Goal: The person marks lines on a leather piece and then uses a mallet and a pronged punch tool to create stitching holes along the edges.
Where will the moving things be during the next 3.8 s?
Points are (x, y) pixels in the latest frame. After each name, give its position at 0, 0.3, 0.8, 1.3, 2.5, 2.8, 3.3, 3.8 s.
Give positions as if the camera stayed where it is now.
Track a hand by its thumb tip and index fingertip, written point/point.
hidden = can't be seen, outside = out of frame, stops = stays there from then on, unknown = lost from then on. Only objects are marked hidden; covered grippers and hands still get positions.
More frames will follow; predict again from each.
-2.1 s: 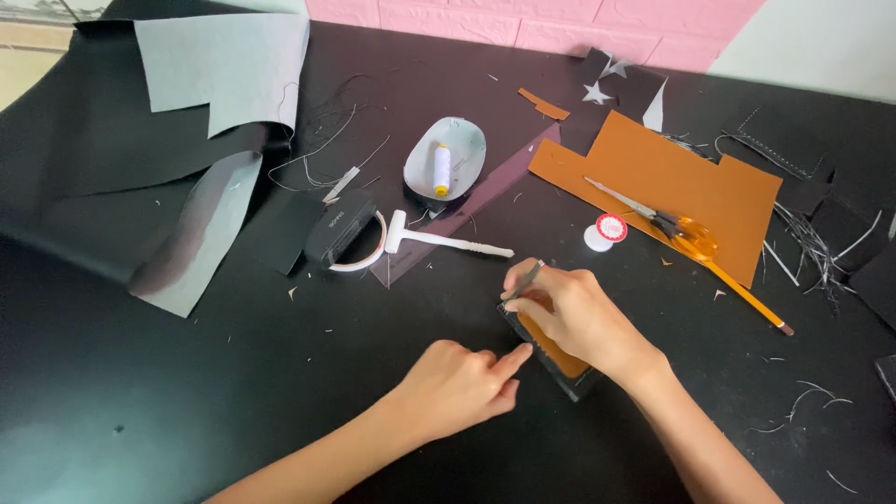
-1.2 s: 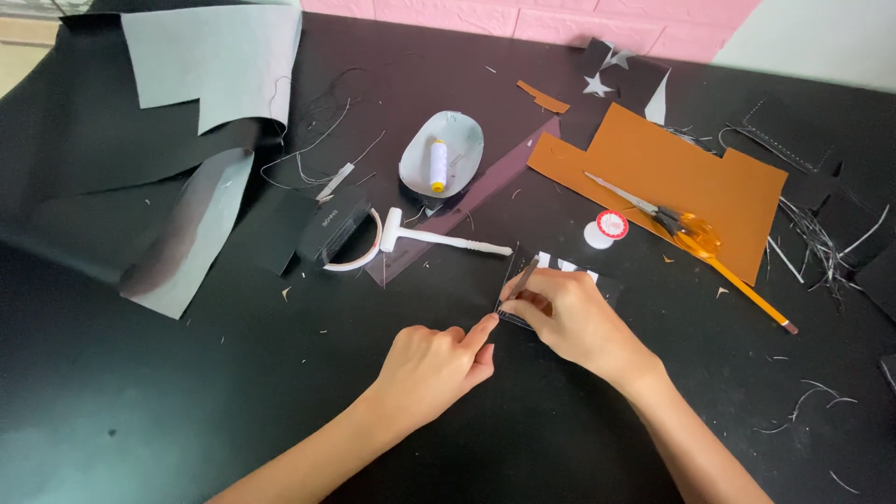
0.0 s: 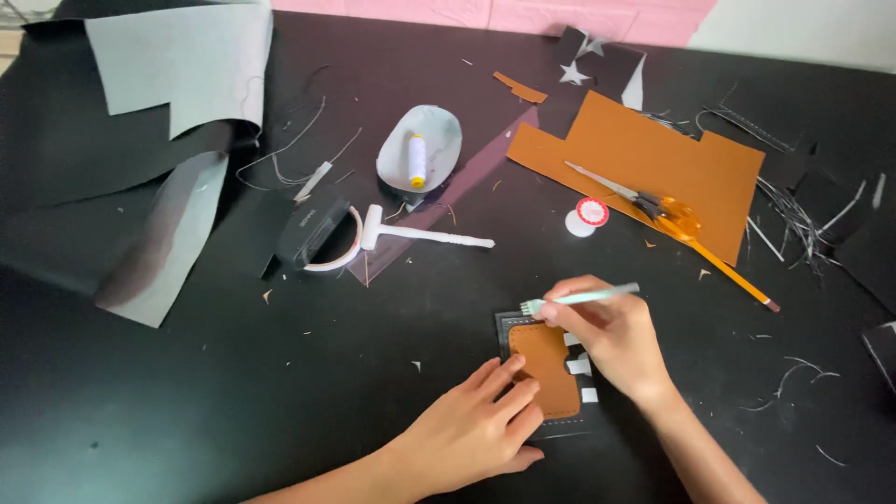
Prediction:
metal pronged punch tool: (580, 298) (549, 295) (540, 290) (540, 291) (532, 300) (522, 309) (521, 300) (518, 299)
left hand: (537, 451)/(523, 410) (533, 446)/(534, 396) (534, 440)/(534, 394) (534, 442)/(533, 395) (534, 441)/(534, 393) (537, 442)/(530, 396) (529, 297)/(525, 295) (525, 298)/(519, 294)
right hand: (545, 310)/(547, 311) (518, 310)/(520, 309) (517, 311)/(521, 302) (515, 311)/(521, 306) (511, 315)/(517, 322) (511, 317)/(515, 328) (513, 320)/(518, 310) (481, 238)/(489, 233)

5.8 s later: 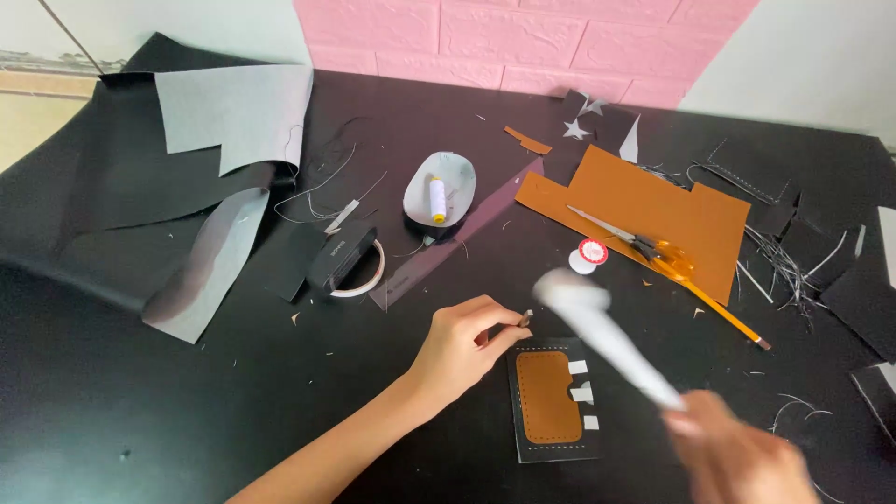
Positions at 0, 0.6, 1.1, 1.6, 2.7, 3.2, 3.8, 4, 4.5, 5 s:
white mallet: (605, 333) (551, 377) (582, 319) (632, 315) (575, 328) (563, 338) (709, 312) (692, 310) (651, 337) (564, 336)
right hand: (699, 427)/(711, 418) (594, 430)/(596, 454) (659, 400)/(663, 403) (708, 409)/(719, 391) (657, 402)/(646, 388) (650, 406)/(644, 397) (685, 398)/(673, 400) (677, 401)/(662, 394) (681, 409)/(667, 405) (639, 410)/(643, 403)

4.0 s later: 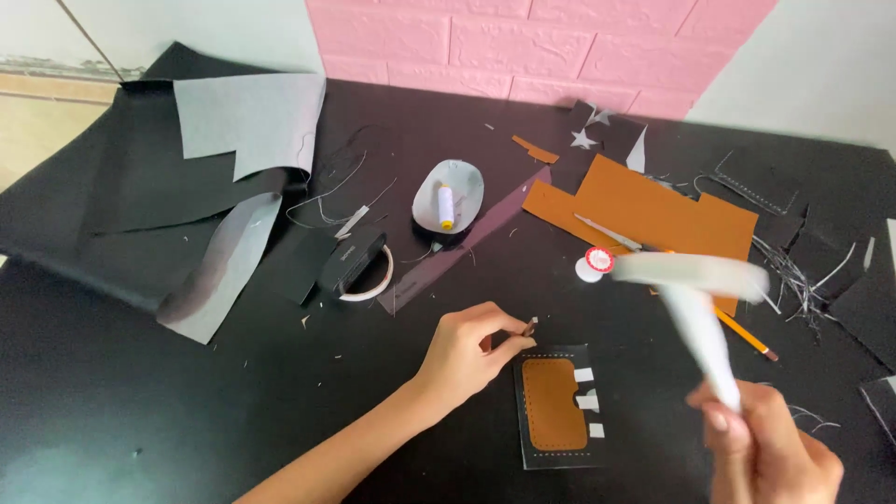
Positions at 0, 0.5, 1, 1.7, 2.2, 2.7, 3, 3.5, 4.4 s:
metal pronged punch tool: (528, 329) (526, 334) (527, 333) (528, 333) (523, 329) (540, 336) (540, 339) (550, 342) (548, 344)
white mallet: (699, 319) (658, 345) (571, 343) (630, 286) (546, 286) stops
left hand: (530, 344)/(529, 335) (530, 344)/(528, 333) (529, 345)/(527, 337) (529, 346)/(525, 338) (514, 340)/(516, 336) (484, 358)/(500, 363) (481, 360)/(498, 365) (474, 355)/(499, 360) (478, 373)/(494, 382)
right hand: (684, 409)/(668, 402) (688, 417)/(674, 413) (645, 418)/(650, 411) (657, 352)/(645, 364) (524, 345)/(521, 320) (524, 351)/(523, 351) (521, 354)/(519, 353) (531, 361)/(532, 360) (531, 362)/(541, 376)

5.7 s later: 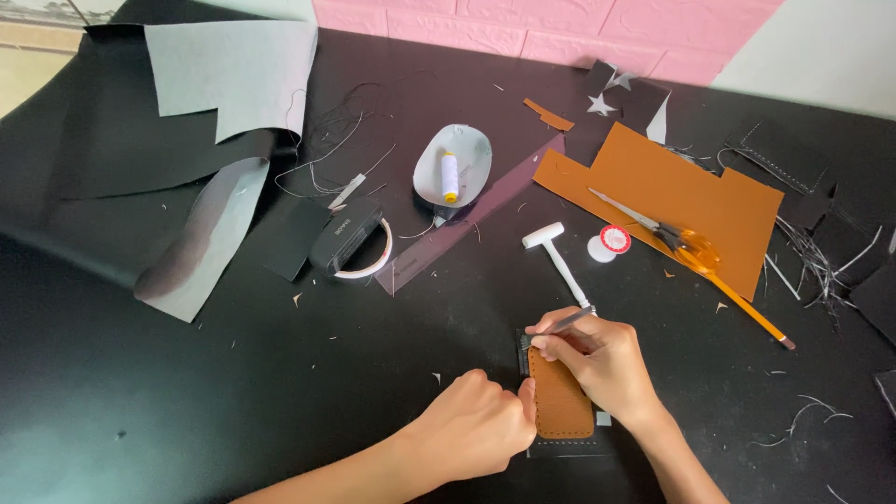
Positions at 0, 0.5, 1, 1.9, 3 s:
left hand: (491, 418)/(530, 387) (486, 416)/(531, 387) (496, 409)/(523, 388) (525, 316)/(531, 297) (550, 314)/(552, 308)
right hand: (541, 342)/(550, 355) (540, 339)/(546, 352) (537, 345)/(534, 345) (536, 338)/(536, 349) (533, 334)/(541, 343)

